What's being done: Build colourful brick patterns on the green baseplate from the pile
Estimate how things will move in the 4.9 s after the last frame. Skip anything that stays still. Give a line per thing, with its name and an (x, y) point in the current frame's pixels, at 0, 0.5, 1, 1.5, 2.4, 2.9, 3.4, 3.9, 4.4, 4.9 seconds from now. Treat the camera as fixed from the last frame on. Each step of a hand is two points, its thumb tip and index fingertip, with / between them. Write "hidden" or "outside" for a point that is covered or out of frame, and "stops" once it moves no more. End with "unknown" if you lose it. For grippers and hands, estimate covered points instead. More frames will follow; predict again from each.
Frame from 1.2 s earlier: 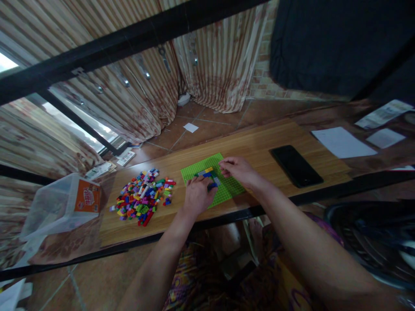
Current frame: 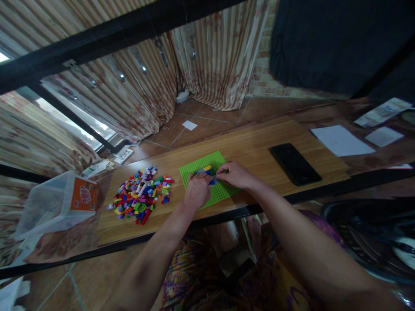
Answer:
left hand: (210, 186)/(213, 185) (209, 188)/(213, 186) (209, 187)/(213, 186) (209, 188)/(211, 182) (209, 187)/(211, 188) (210, 190)/(211, 184) (189, 198)/(190, 188) (206, 200)/(205, 189) (204, 201)/(204, 189) (200, 200)/(198, 186)
right hand: (217, 176)/(216, 176) (216, 180)/(216, 179) (216, 181)/(217, 179) (216, 180)/(216, 179) (216, 181)/(216, 180) (216, 181)/(216, 180) (212, 183)/(210, 184) (213, 176)/(209, 172) (237, 163)/(232, 162) (232, 166)/(232, 162)

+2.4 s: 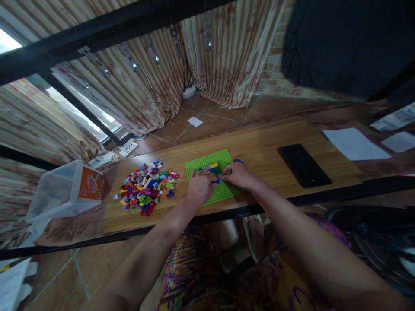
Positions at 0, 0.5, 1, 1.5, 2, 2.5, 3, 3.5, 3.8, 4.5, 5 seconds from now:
short dark blue brick: (239, 161) (239, 161) (239, 161) (239, 162) (239, 162) (237, 160) (240, 159) (188, 195) (179, 200) (177, 190) (177, 190)
small lime green brick: hidden hidden hidden hidden (245, 160) (243, 162) (245, 160) (192, 195) (189, 193) (182, 190) (182, 190)
left hand: (214, 183)/(216, 184) (215, 186)/(217, 181) (194, 193)/(195, 183) (210, 196)/(210, 185) (208, 196)/(209, 185) (204, 195)/(203, 182) (190, 205)/(190, 192) (138, 210)/(135, 203) (139, 210)/(133, 201) (134, 216)/(129, 208) (123, 216)/(119, 208)
right hand: (222, 178)/(222, 177) (221, 178)/(222, 177) (217, 179)/(216, 180) (219, 173)/(215, 168) (244, 161)/(239, 159) (238, 164)/(239, 159) (238, 162)/(241, 159) (189, 199)/(185, 195) (182, 204)/(175, 201) (179, 214)/(173, 210) (180, 213)/(173, 210)

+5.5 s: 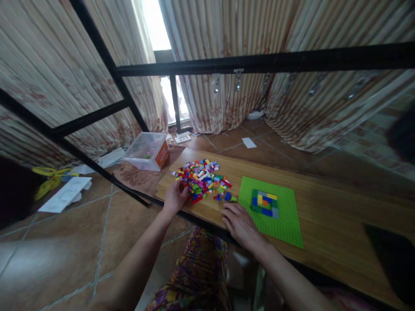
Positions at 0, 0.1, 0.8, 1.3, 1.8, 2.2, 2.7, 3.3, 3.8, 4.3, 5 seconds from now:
left hand: (187, 188)/(186, 181) (187, 188)/(186, 181) (186, 184)/(186, 180) (183, 179)/(184, 180) (182, 187)/(185, 191) (181, 185)/(182, 185) (199, 170)/(206, 167) (199, 171)/(201, 172) (232, 187)/(236, 181) (262, 204)/(270, 199) (261, 204)/(266, 205)
right hand: (225, 218)/(220, 215) (225, 218)/(220, 216) (226, 218)/(222, 218) (226, 218)/(222, 218) (226, 219)/(221, 217) (226, 219)/(221, 217) (227, 218)/(222, 217) (227, 218)/(223, 216) (227, 219)/(222, 215) (223, 228)/(218, 222) (228, 232)/(220, 224)

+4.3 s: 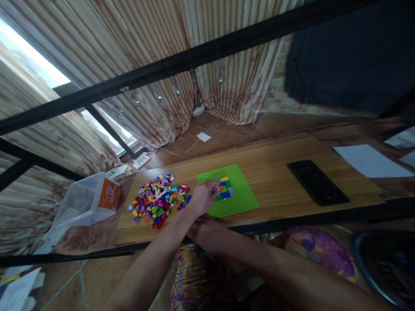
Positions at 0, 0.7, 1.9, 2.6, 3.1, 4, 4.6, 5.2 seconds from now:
small light blue brick: (216, 188) (216, 193) (213, 190) (218, 194) (236, 180) (220, 192) (219, 193) hidden
left hand: (216, 194)/(221, 186) (217, 193)/(222, 192) (213, 191)/(216, 191) (221, 196)/(219, 195) (213, 196)/(209, 187) (216, 201)/(216, 195) (217, 201)/(216, 195) (217, 202)/(219, 194)
right hand: (193, 237)/(188, 234) (198, 238)/(191, 234) (228, 181)/(225, 182) (220, 197)/(215, 196) (237, 183)/(234, 181) (220, 193)/(218, 194) (220, 194)/(217, 195) (223, 190)/(217, 187)

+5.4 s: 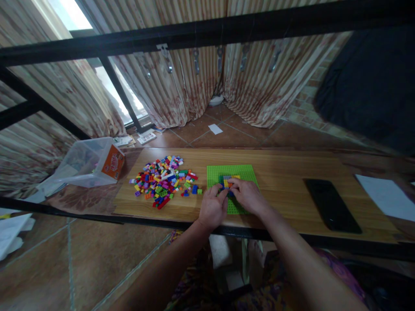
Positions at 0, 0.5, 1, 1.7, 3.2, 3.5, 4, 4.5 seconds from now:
lime green brick: hidden hidden hidden hidden (165, 193) (162, 194) (157, 188) (154, 183)
left hand: (226, 199)/(230, 192) (226, 198)/(228, 194) (217, 204)/(221, 189) (209, 209)/(211, 199) (178, 201)/(174, 191) (171, 201)/(169, 193) (160, 192)/(158, 185) (159, 187)/(157, 183)
right hand: (232, 188)/(225, 182) (231, 188)/(224, 182) (254, 184)/(250, 177) (245, 190)/(243, 184) stops

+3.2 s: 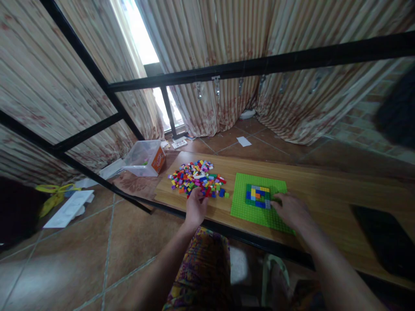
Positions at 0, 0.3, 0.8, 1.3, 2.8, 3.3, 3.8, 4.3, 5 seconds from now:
lime green brick: (197, 189) (195, 190) (190, 184) (189, 179) hidden hidden hidden hidden hidden
left hand: (207, 198)/(204, 189) (201, 197)/(200, 189) (192, 188)/(191, 182) (192, 183)/(192, 179) (265, 198)/(260, 197) (263, 198)/(259, 197) (258, 199)/(259, 198) stops
right hand: (273, 200)/(273, 198) (273, 200)/(273, 198) (275, 201)/(272, 198) (274, 201)/(273, 198) (274, 200)/(273, 198) (268, 195)/(263, 195) (266, 195)/(261, 195) (265, 192)/(261, 195) (264, 196)/(261, 192)

